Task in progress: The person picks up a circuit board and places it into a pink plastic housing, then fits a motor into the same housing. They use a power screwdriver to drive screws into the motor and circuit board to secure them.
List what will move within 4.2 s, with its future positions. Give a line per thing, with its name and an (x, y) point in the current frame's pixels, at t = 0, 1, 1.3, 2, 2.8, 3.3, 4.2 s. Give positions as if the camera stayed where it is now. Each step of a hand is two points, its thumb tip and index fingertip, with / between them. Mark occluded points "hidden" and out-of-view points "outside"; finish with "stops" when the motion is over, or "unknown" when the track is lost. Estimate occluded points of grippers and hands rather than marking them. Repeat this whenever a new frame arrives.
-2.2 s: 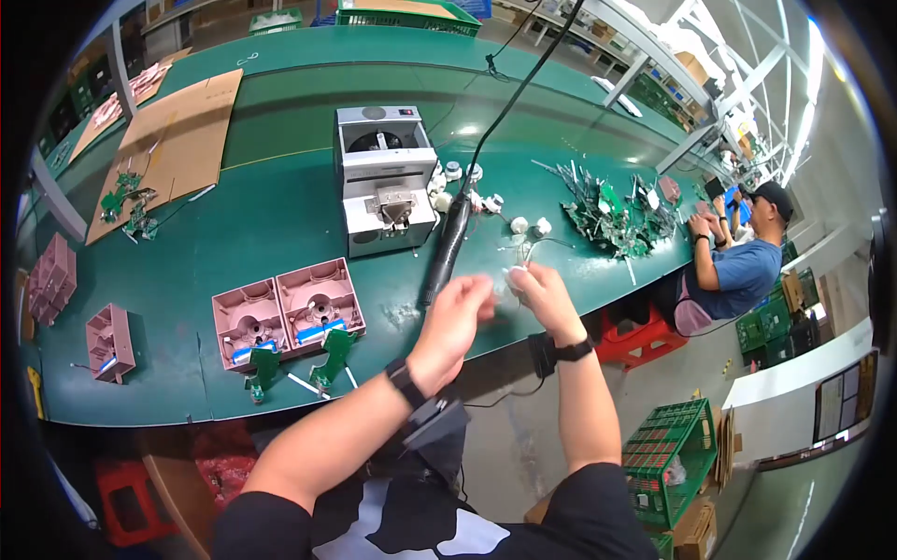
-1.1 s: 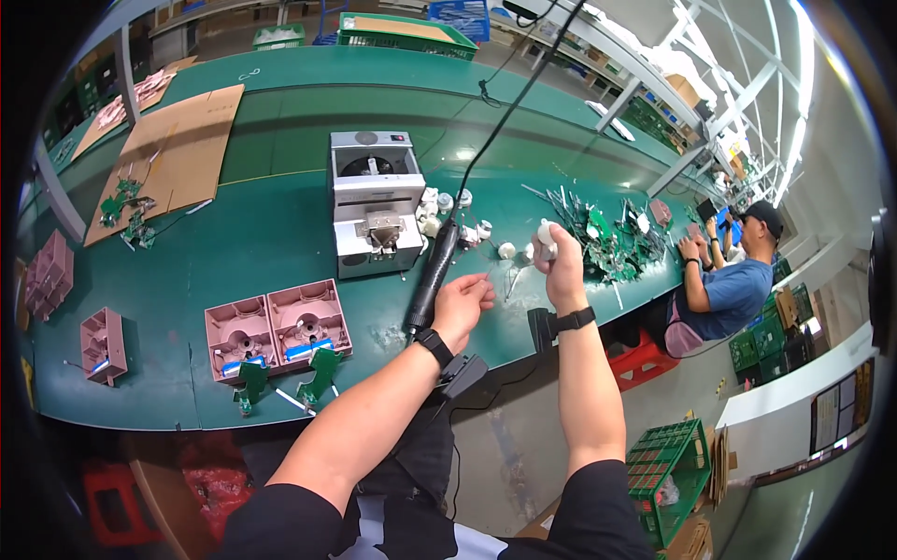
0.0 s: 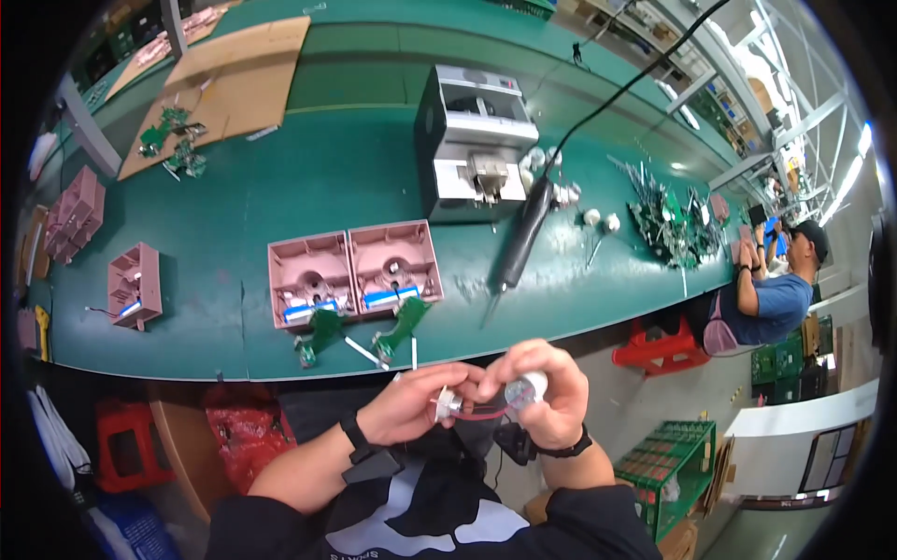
small motor with white mount: (524, 391) (453, 410) (436, 388) (404, 272) (387, 279) (397, 272) (397, 272)
small motor with white mount: (447, 406) (430, 423) (408, 408) (349, 389) (346, 410) (359, 399) (310, 283)
left hand: (462, 364)/(482, 378) (442, 394)/(468, 389) (436, 398)/(453, 375) (388, 388)/(381, 348) (349, 408)/(380, 401) (339, 392)/(359, 371) (307, 342)/(275, 313)
right hand: (505, 418)/(506, 361) (452, 402)/(449, 375) (440, 419)/(450, 389) (442, 286)/(419, 264) (432, 288)/(401, 270) (377, 419)/(361, 381) (331, 289)/(321, 265)

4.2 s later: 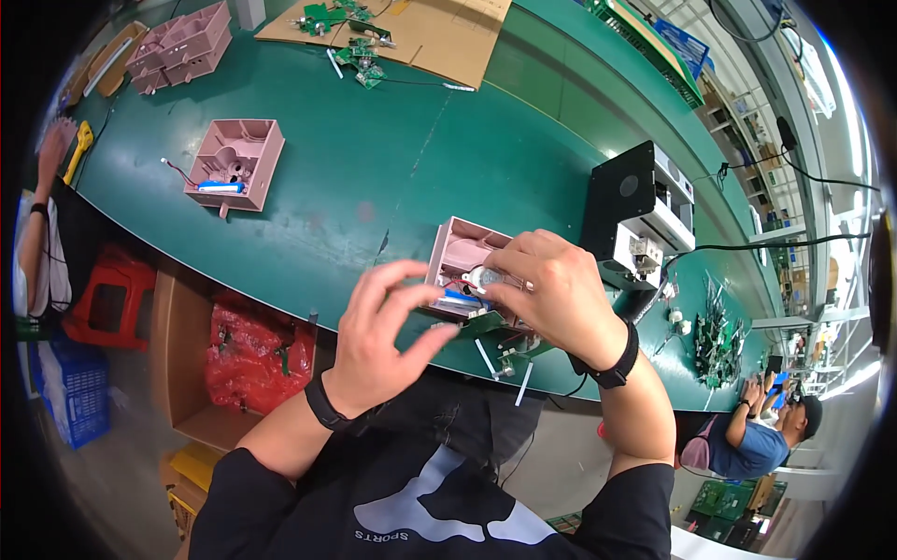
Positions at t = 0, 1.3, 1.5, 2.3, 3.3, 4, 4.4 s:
pink plastic housing: (460, 260) (460, 260) (476, 271) (479, 286) (465, 270) (474, 273) (478, 273)
black power screwdriver: (638, 305) (638, 305) (638, 305) (638, 305) (694, 332) (730, 258) (704, 310)
green circuit board: (476, 326) (476, 326) (476, 326) (442, 345) (461, 334) stops
left hand: (444, 329)/(433, 289) (458, 297)/(455, 233) (479, 266)/(493, 218) (468, 279)/(492, 239) (468, 277)/(492, 234) (479, 277)/(500, 232) (485, 275)/(507, 230)
right hand: (495, 292)/(496, 265) (649, 290)/(662, 275) (655, 301)/(671, 296) (465, 368)/(458, 334) (699, 311)/(704, 297) (750, 219)/(742, 220) (722, 281)/(714, 268)

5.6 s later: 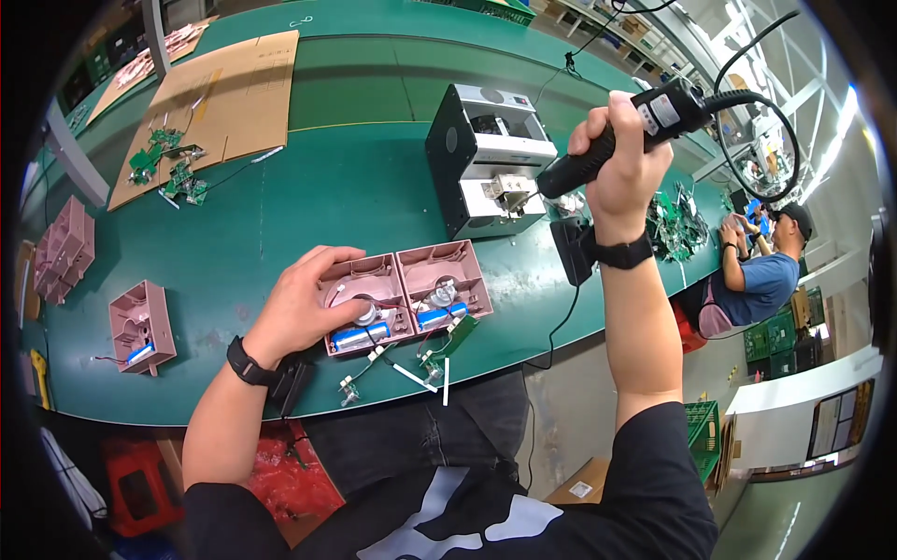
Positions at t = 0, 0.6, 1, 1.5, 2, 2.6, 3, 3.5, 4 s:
black power screwdriver: (619, 140) (549, 233) (506, 228) (577, 194) (585, 137) (417, 244) (422, 234) (626, 146) (566, 221)
left hand: (362, 306)/(359, 256) (365, 304)/(359, 255) (365, 307)/(360, 260) (359, 307)/(355, 258) (361, 307)/(356, 260) (369, 306)/(364, 261) (371, 306)/(367, 257) (348, 275)/(352, 256) (354, 269)/(359, 261)
right hand: (613, 95)/(605, 99) (567, 200)/(540, 175) (486, 209)/(482, 186) (545, 159)/(538, 152) (589, 94)/(578, 105) (423, 230)/(420, 200) (387, 225)/(400, 202) (626, 99)/(612, 109) (675, 153)/(604, 129)

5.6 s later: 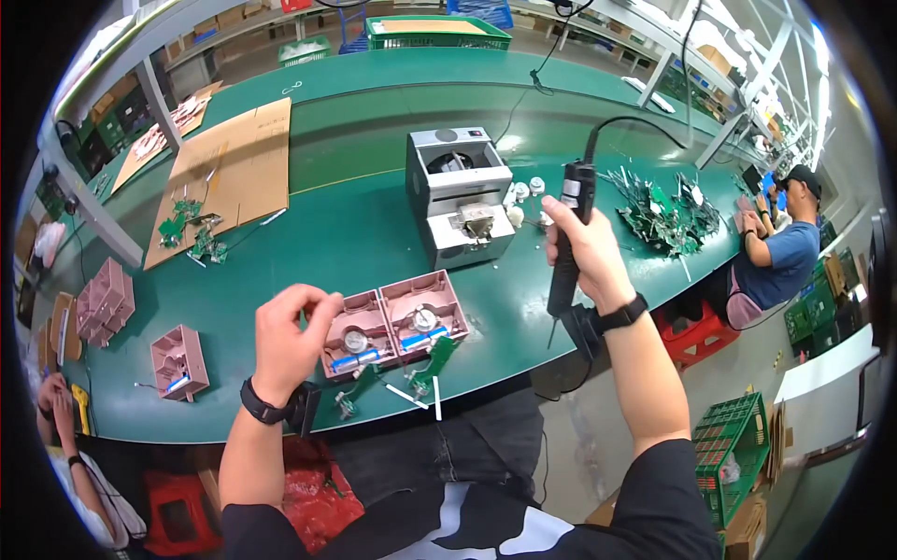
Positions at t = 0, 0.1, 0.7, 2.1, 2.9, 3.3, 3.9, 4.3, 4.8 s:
pink plastic housing: (353, 333) (354, 323) (340, 317) (342, 139) (409, 130) stops
pink plastic housing: (423, 312) (423, 312) (412, 312) (391, 131) (450, 121) stops
small motor with white mount: (423, 319) (423, 319) (418, 317) hidden (387, 115) (387, 115) hidden hidden hidden
black power screwdriver: (570, 238) (558, 241) (533, 252) stops
green circuit board: (357, 388) (357, 388) hidden (348, 140) (417, 142) stops
green circuit board: (433, 363) (433, 363) (416, 362) (391, 141) (458, 133) stops
pink plastic housing: hidden hidden hidden hidden (90, 308) (95, 299) (138, 255) (328, 319) (363, 330)
pink plastic housing: hidden hidden hidden hidden (110, 286) (117, 281) (191, 261) (407, 331) (439, 332)
left hand: (335, 296)/(334, 292) (383, 322)/(365, 335) (385, 326)/(371, 336) (378, 150)/(363, 144) (93, 307)/(86, 312) (96, 296)/(92, 303) (146, 269)/(144, 271) (360, 338)/(358, 340) (318, 348)/(299, 327)
right hand: (551, 198)/(557, 210) (541, 210)/(546, 218) (531, 266)/(541, 230) (577, 329)/(578, 338) (531, 343)/(542, 354) (529, 342)/(536, 353) (524, 344)/(526, 351) (449, 405)/(470, 346) (475, 370)/(495, 321)

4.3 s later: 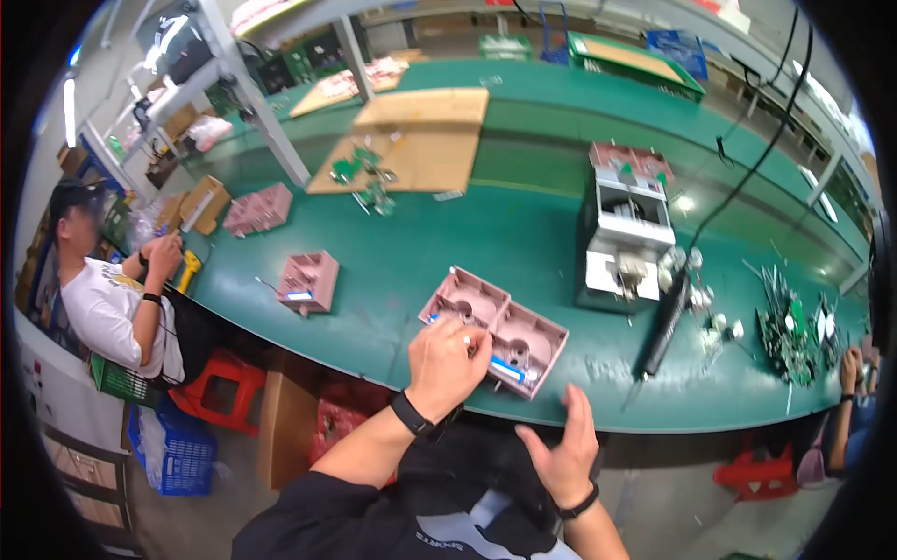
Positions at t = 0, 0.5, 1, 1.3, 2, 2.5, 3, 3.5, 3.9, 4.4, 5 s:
pink plastic housing: (464, 308) (490, 330) (493, 336) stops
pink plastic housing: (527, 349) (554, 362) (561, 351) stops
green circuit board: hidden hidden (387, 199) (387, 199) (375, 190) (442, 243) (420, 204) (436, 218) (461, 246) (552, 485) (546, 479)
green circuit board: hidden hidden hidden hidden (379, 212) (440, 286) (434, 304) stops
left hand: (485, 336)/(481, 337) (444, 327)/(435, 303) (458, 353)/(454, 328) (425, 287)/(423, 264) (378, 194)/(390, 163) (432, 253)/(428, 242) (412, 193)/(402, 203) (442, 256)/(434, 225) (449, 251)/(450, 235) (533, 460)/(537, 450) (474, 381)/(489, 301)
right hand: (528, 429)/(574, 386) (567, 409)/(605, 374) (566, 396)/(598, 361) (605, 413)/(617, 397) (600, 414)/(603, 408) (601, 405)/(603, 399) (602, 401)/(604, 399) (602, 399)/(603, 396) (609, 400)/(613, 395) (517, 435)/(525, 412) (570, 418)/(576, 405)

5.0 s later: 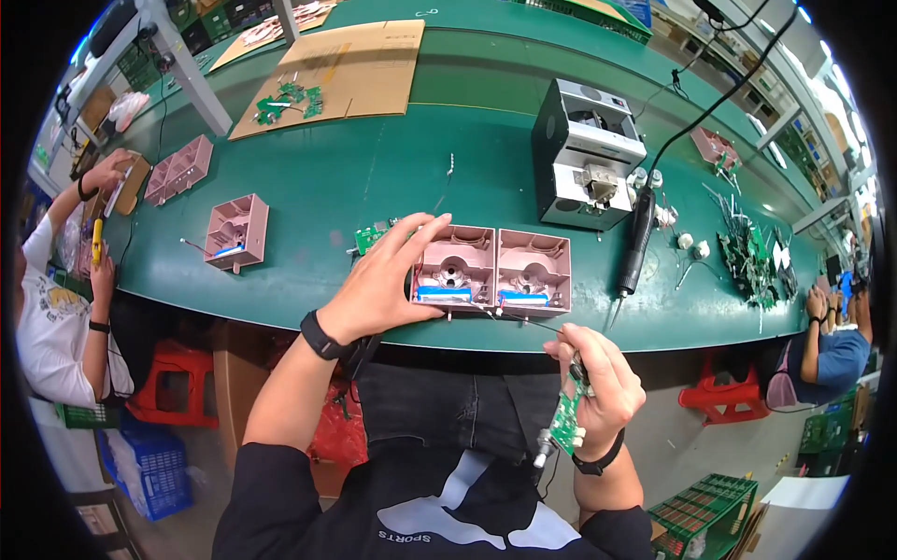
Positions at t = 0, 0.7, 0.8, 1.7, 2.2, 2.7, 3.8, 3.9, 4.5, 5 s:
pink plastic housing: (454, 267) (446, 288) (448, 289) (446, 351) (438, 286) (452, 263) stops
pink plastic housing: (534, 272) (534, 272) (534, 272) (534, 272) (534, 272) (534, 272) (534, 272) (534, 272) (532, 272) (549, 284)
green circuit board: (566, 417) (486, 401) (463, 405) (462, 466) (443, 352) (448, 330) (448, 330) (448, 330) (448, 330) hidden
green circuit board: (373, 238) (373, 238) (373, 238) (373, 238) (373, 238) (373, 238) (519, 406) (533, 408) (584, 480) (556, 468)
left hand: (436, 318)/(444, 222) (430, 333)/(446, 287) (434, 341)/(451, 300) (435, 418)/(445, 400) (426, 339)/(438, 309) (439, 312)/(457, 272) (498, 414)/(506, 405) (508, 418)/(516, 413) (507, 310)/(557, 235) (509, 317)/(579, 253)
right hand: (561, 343)/(568, 327) (510, 355)/(506, 324) (494, 361)/(482, 326) (465, 358)/(470, 326) (456, 355)/(461, 355) (461, 343)/(483, 357) (505, 381)/(524, 354) (513, 388)/(545, 358) (549, 476)/(571, 418) (518, 461)/(536, 410)

